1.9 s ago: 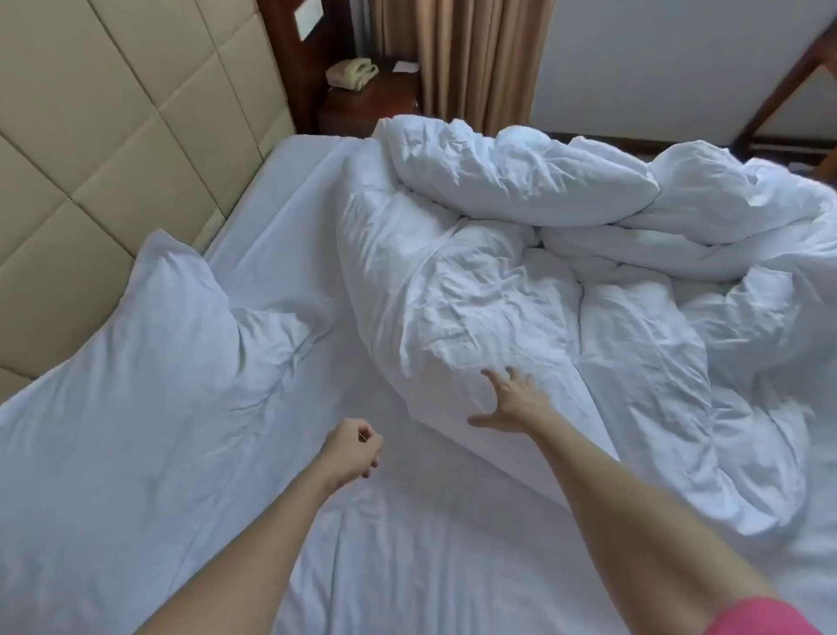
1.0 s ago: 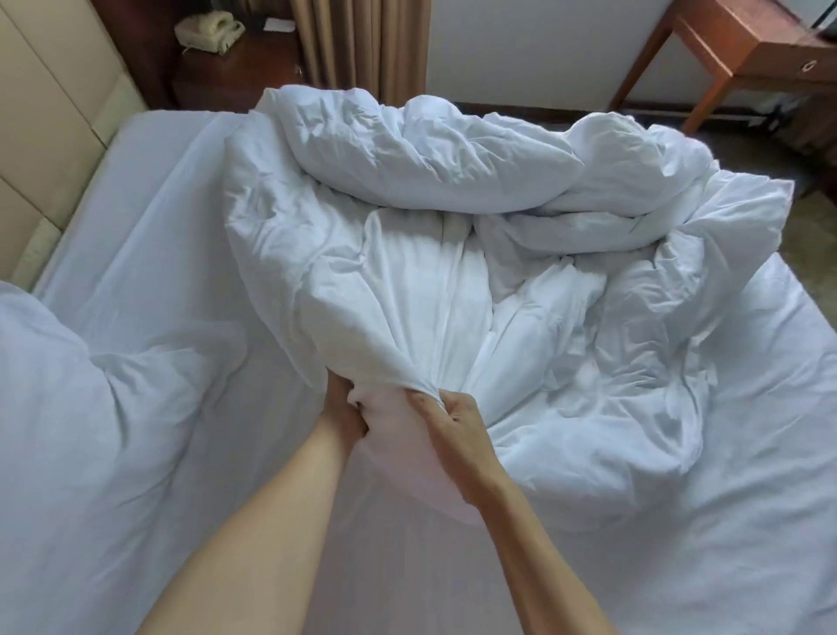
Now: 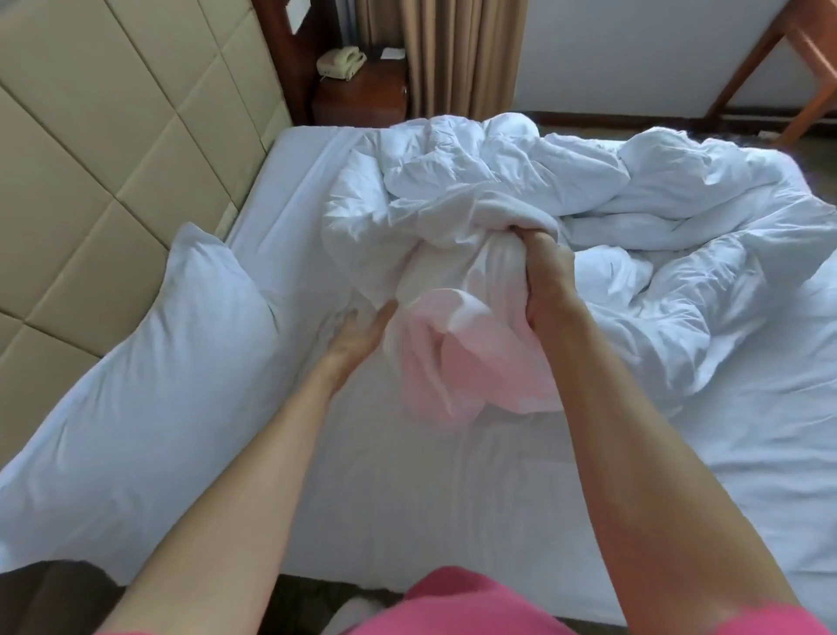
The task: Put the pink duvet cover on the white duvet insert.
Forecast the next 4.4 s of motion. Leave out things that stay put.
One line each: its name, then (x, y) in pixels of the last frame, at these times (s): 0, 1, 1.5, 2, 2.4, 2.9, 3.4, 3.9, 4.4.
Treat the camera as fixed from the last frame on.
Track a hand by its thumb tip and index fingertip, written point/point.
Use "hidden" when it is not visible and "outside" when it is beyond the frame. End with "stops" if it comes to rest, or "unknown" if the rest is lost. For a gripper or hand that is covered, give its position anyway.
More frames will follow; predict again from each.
white duvet in its cover: (549, 249) (552, 253) (487, 315) (477, 339) (489, 346) (445, 360) (312, 504) (326, 475) (309, 426)
left hand: (397, 290)/(361, 306) (360, 293)/(370, 276) (323, 315)/(312, 317) (281, 524)/(228, 449) (277, 436)/(270, 437) outside/(50, 310) (62, 568)/(53, 478) (104, 596)/(69, 561) (146, 529)/(154, 532)
right hand: (509, 226)/(508, 232) (532, 233)/(529, 245) (350, 362)/(355, 373) (333, 331)/(321, 336) (332, 342)/(323, 349) (311, 456)/(316, 427) (61, 373)/(109, 333) (159, 446)/(180, 433) (195, 400)/(203, 401)

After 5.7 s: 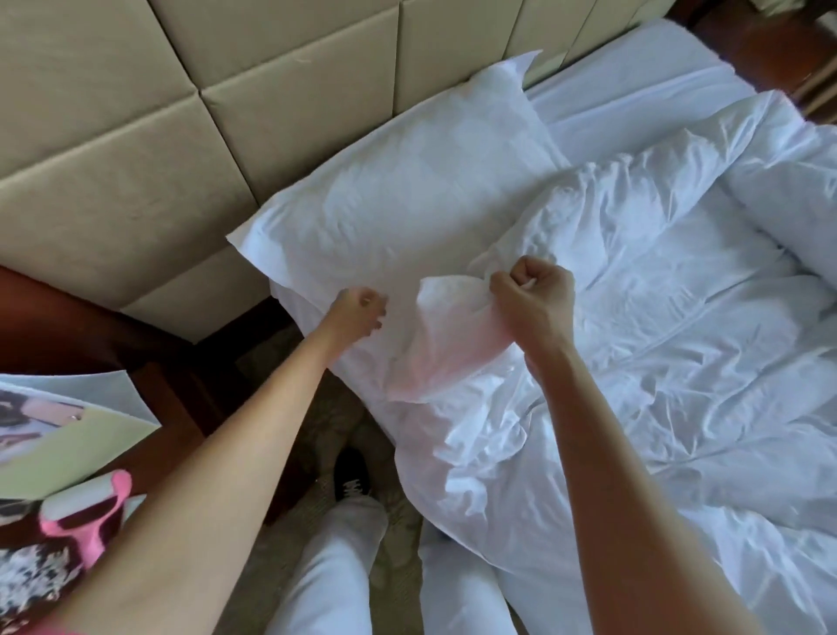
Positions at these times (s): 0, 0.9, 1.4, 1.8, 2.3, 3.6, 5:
white duvet in its cover: (660, 380) outside outside (643, 232) (516, 201) (656, 201) (667, 92)
left hand: (381, 295)/(386, 305) (629, 396)/(647, 382) (436, 276)/(448, 269) (61, 68)/(68, 78) (30, 160)/(53, 163) (431, 80)/(428, 86) (519, 2)/outside
right hand: (498, 280)/(527, 296) (623, 270)/(656, 263) (693, 199)/(679, 171) outside (234, 14)/(243, 17) (591, 117)/(581, 126) outside

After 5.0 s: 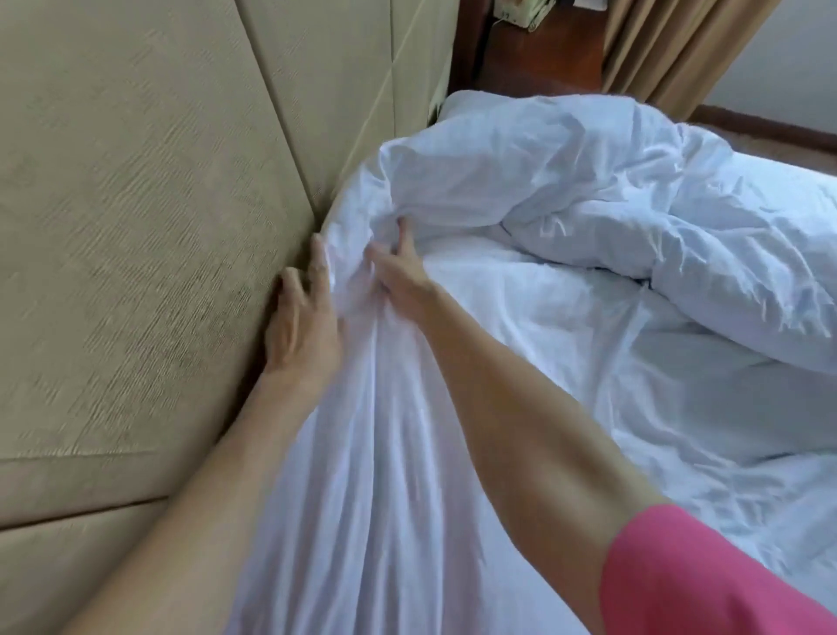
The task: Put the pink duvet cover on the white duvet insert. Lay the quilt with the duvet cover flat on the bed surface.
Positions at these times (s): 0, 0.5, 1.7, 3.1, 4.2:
white duvet in its cover: (575, 327) (586, 395) outside outside outside
left hand: (337, 317)/(312, 254) (354, 443)/(334, 417) outside outside outside
right hand: (371, 243)/(388, 225) (403, 418)/(425, 380) outside outside outside

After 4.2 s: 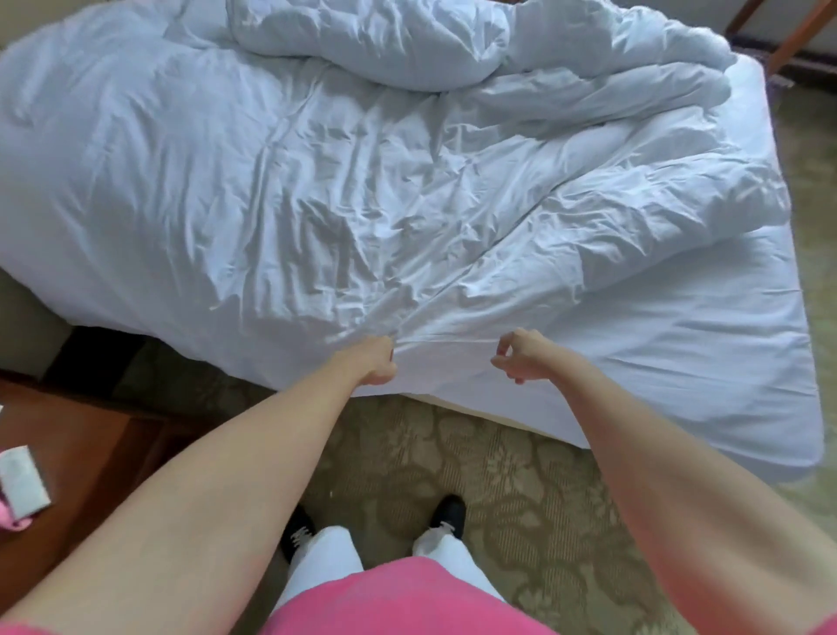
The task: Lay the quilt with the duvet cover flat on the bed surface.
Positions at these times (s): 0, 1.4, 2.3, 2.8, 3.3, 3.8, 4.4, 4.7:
white duvet in its cover: (405, 170) (541, 196) (637, 191) (627, 223) (660, 194) (755, 210) outside outside
left hand: (384, 363)/(381, 371) (538, 320)/(534, 288) (622, 362)/(625, 391) outside/(735, 392) (799, 314)/(791, 331) outside outside outside
right hand: (499, 355)/(505, 365) (583, 311)/(567, 278) (692, 356)/(686, 366) (737, 322)/(721, 326) (729, 248)/(733, 249) (833, 300)/(797, 327) outside outside

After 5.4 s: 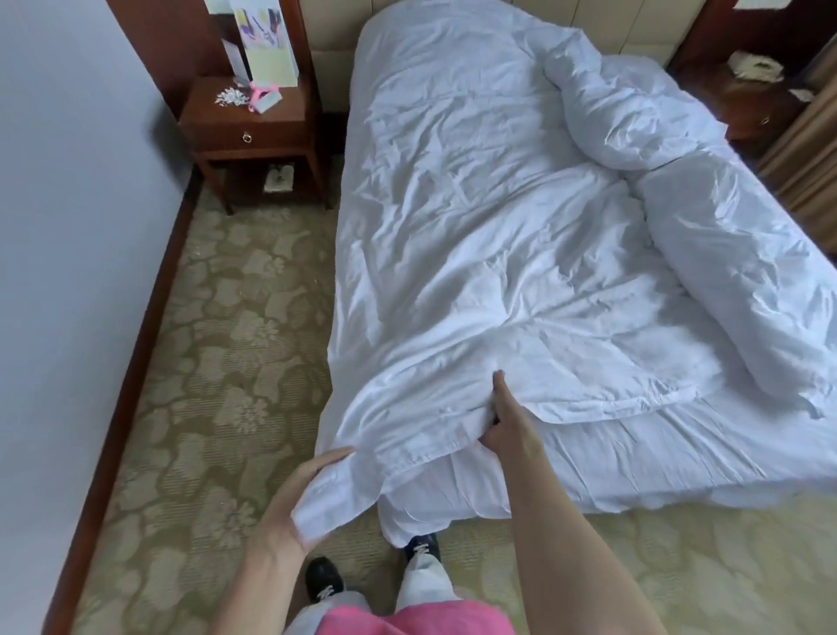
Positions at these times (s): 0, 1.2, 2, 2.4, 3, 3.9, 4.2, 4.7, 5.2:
white duvet in its cover: (549, 223) (494, 321) (473, 305) (502, 301) (536, 251) stops
left hand: (363, 454)/(375, 462) (193, 512)/(201, 496) (165, 520)/(173, 509) (212, 574)/(216, 568) (342, 587)/(350, 588) (687, 569)/(694, 571) (747, 518)/(756, 522) (778, 423)/(789, 426) (763, 394)/(766, 400)
right hand: (496, 365)/(470, 381) (465, 493)/(440, 515) (410, 480)/(394, 536) (398, 577)/(381, 590) outside outside outside outside (777, 401)/(781, 388)

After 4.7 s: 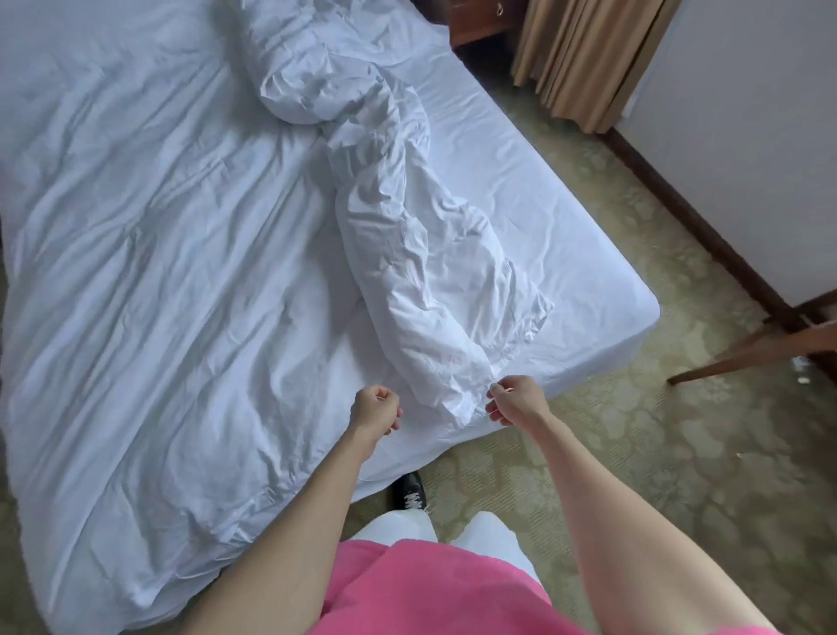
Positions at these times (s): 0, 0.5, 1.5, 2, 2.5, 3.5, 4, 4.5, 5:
white duvet in its cover: (242, 249) (242, 249) (293, 198) (355, 201) (386, 190) (433, 201) (419, 179) (434, 164) (476, 132)
left hand: (389, 401)/(395, 403) (396, 364)/(400, 369) (534, 308)/(538, 283) (717, 296)/(714, 274) (790, 226)/(776, 230) outside/(815, 220) (768, 212)/(746, 225) (811, 173)/(783, 176) outside
right hand: (498, 389)/(489, 400) (442, 352)/(460, 330) (560, 249)/(548, 254) unknown

